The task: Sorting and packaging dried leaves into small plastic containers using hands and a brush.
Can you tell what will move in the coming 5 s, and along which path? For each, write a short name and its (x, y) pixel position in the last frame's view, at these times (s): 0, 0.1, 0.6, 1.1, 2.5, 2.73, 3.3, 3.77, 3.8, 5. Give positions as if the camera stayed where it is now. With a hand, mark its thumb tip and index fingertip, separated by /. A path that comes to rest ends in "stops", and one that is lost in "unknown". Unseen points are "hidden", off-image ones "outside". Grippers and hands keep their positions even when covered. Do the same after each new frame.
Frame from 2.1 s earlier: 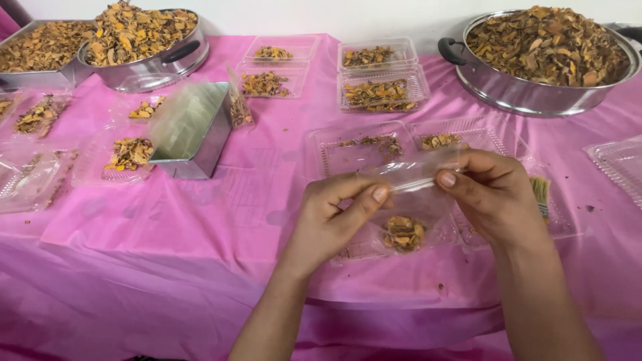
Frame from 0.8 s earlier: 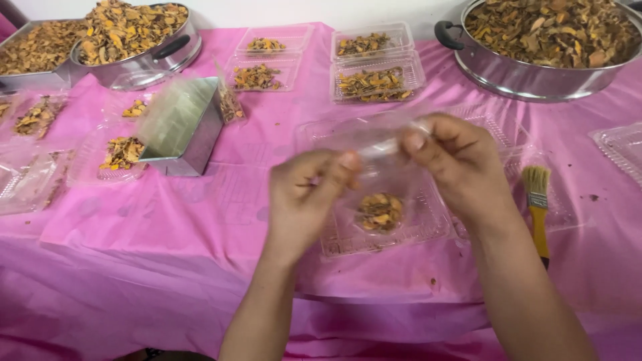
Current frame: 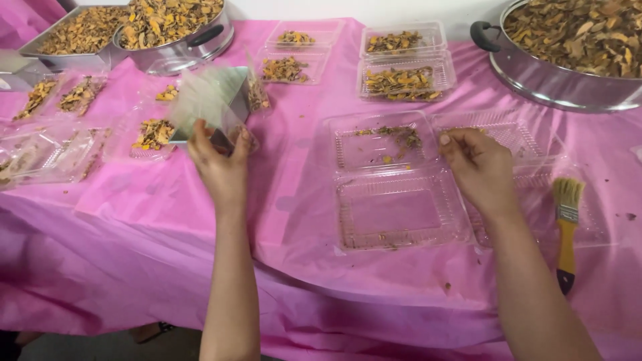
clear plastic clamshell container: (389, 174) (389, 174) (389, 174) (389, 174) (341, 148) (338, 146) (344, 142) (339, 154) (339, 156) (361, 154)
clear plastic clamshell container: (507, 170) (507, 170) (507, 170) (507, 170) (500, 165) (498, 171) (523, 184) (539, 200) (540, 203) (477, 172)
yellow-handled brush: (567, 229) (567, 229) (567, 229) (567, 229) (567, 229) (567, 229) (567, 229) (567, 229) (567, 229) (474, 124)
left hand: (244, 134)/(200, 121) (242, 141)/(210, 128) (226, 155)/(210, 131) (344, 113)/(344, 91) (284, 125)/(278, 113) (284, 124)/(278, 114) (288, 135)/(285, 116) (286, 132)/(286, 114) (288, 133)/(287, 114) (473, 131)/(476, 102)
right hand: (442, 137)/(439, 140) (441, 138)/(438, 140) (457, 144)/(449, 136) (539, 132)/(527, 131) (444, 184)/(450, 159) (457, 198)/(448, 170) (556, 247)/(526, 228) (626, 252)/(599, 229) (597, 259)/(585, 233) (488, 132)/(475, 118)

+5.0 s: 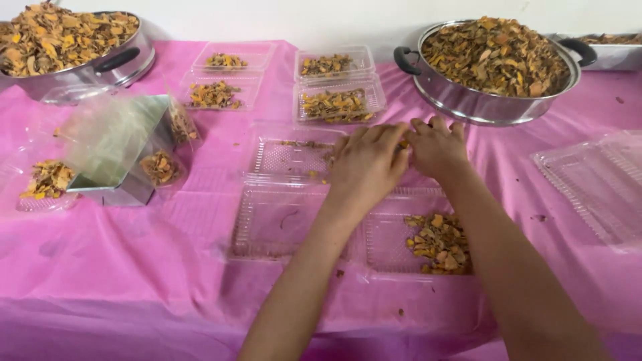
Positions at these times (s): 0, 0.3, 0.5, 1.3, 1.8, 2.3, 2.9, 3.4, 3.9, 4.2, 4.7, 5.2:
yellow-handled brush: (405, 143) (426, 125) (487, 143) (468, 266) (538, 283) (529, 308) (530, 292) (479, 310) (483, 303) (557, 294) (491, 290) (501, 314)
small round yellow leaf piece: hidden hidden hidden hidden (420, 192) (358, 218) (288, 246) stops
small yellow-brown leaf piece: hidden hidden hidden hidden hidden hidden hidden (426, 205) (424, 201) (375, 207) (303, 215) (303, 215)
left hand: (404, 154)/(403, 127) (408, 185)/(406, 181) (420, 221)/(416, 220) (424, 202)/(430, 179) (417, 193)/(432, 183) (350, 192)/(352, 196) (393, 238)/(391, 241) (424, 209)/(437, 201) (417, 204)/(426, 194) (312, 212)/(320, 207) (420, 240)/(415, 231) (419, 209)/(415, 220)
right hand: (419, 149)/(406, 135) (435, 128)/(442, 120) (495, 151)/(496, 130) (492, 263)/(490, 262) (514, 263)/(506, 266) (504, 278)/(497, 276) (538, 292)/(565, 291) (482, 293)/(490, 291) (477, 288)/(486, 287) (539, 289)/(558, 291) (484, 286)/(491, 279) (478, 297)/(478, 293)

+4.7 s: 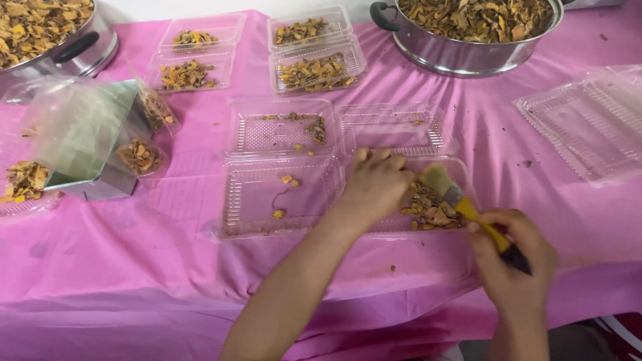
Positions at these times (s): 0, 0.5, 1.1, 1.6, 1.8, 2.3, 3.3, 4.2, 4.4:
yellow-handled brush: (468, 210) (457, 217) (440, 219) (451, 214) (464, 215) (451, 223) (473, 210) (481, 211) (485, 216)
flat pale orange leaf piece: hidden (410, 167) (364, 151) (256, 186) stops
left hand: (411, 194)/(404, 187) (406, 161)/(402, 173) (369, 141)/(369, 154) (390, 191)/(387, 173) (401, 213)/(396, 184) (400, 179)/(390, 192) (396, 174)/(403, 173) (384, 195)/(374, 189) (372, 195)/(377, 206)
right hand: (474, 229)/(480, 220) (468, 237)/(467, 234) (461, 243)/(460, 239) (458, 232)/(456, 220) (469, 233)/(474, 224) (465, 245)/(468, 240) (474, 241)/(477, 241) (490, 228)/(492, 224) (495, 230)/(499, 227)

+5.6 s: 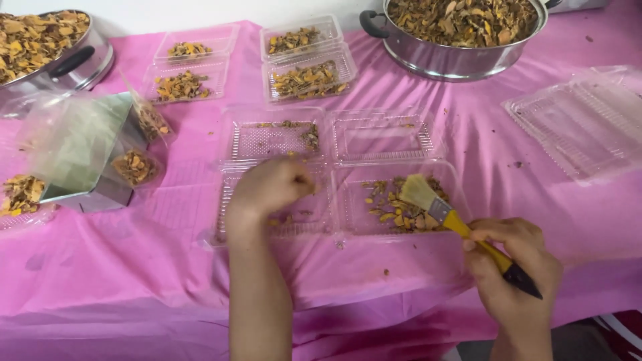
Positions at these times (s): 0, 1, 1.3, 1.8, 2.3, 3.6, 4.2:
yellow-handled brush: (457, 225) (461, 218) (467, 208) (472, 211) (495, 214) (485, 219) (494, 216)
left hand: (311, 186)/(299, 193) (391, 167)/(395, 168) (386, 163)/(393, 160) (314, 182)/(306, 198) (385, 199)/(375, 214) (295, 186)/(307, 195) (393, 197)/(395, 200)
right hand: (471, 240)/(471, 238) (471, 237)/(471, 235) (471, 239)/(478, 234) (489, 232)/(492, 225) (508, 233)/(516, 230) (501, 240)/(504, 232) (512, 233)/(516, 227)

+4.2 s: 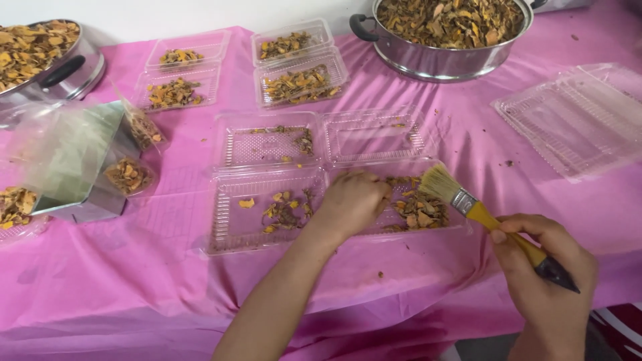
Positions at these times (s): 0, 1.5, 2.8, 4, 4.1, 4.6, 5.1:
yellow-handled brush: (483, 216) (480, 210) (458, 204) (454, 216) (467, 213) (479, 213) (482, 216)
left hand: (384, 199)/(387, 202) (300, 162)/(306, 179) (295, 183)/(296, 190) (331, 185)/(332, 187) (303, 203)/(297, 212) (368, 212)/(367, 219) (378, 216)/(380, 218)
right hand: (500, 232)/(504, 226) (494, 226)/(500, 221) (469, 227)/(473, 221) (468, 237)/(468, 229) (481, 231)/(485, 226) (492, 230)/(500, 227) (497, 232)/(506, 229)

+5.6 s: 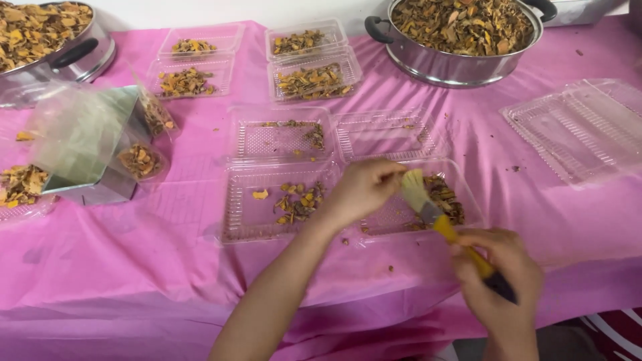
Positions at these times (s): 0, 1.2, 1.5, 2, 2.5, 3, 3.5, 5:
yellow-handled brush: (446, 228) (518, 222) (468, 226) (487, 221) (507, 220) (497, 219) (466, 220) (485, 224)
left hand: (398, 180)/(402, 187) (404, 207)/(405, 213) (417, 191)/(413, 194) (312, 184)/(316, 191) (430, 231)/(435, 210) (403, 215)/(403, 206) (405, 177)/(406, 183) (295, 167)/(311, 170)
right hand: (466, 247)/(470, 245) (531, 238)/(542, 237) (488, 247)/(493, 242) (506, 245)/(501, 234) (519, 233)/(527, 231) (510, 232)/(517, 230) (481, 240)/(481, 233) (504, 238)/(503, 228)

